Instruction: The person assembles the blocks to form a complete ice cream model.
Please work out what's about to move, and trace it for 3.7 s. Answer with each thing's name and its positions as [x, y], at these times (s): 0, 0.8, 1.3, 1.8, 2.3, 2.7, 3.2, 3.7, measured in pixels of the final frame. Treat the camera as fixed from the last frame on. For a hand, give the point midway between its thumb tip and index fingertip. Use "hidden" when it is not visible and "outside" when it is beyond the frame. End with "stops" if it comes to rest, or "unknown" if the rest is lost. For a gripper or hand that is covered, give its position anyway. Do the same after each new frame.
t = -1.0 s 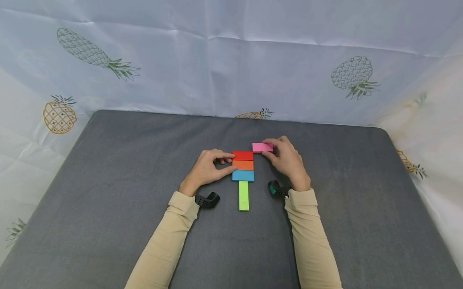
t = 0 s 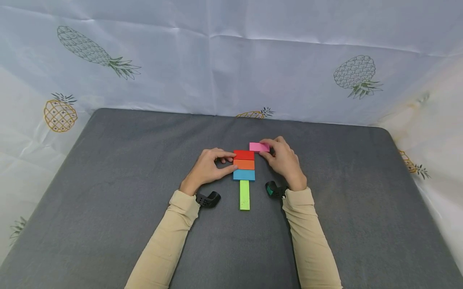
pink rectangular block: [259, 147] [255, 147] [253, 147] [247, 146] stops

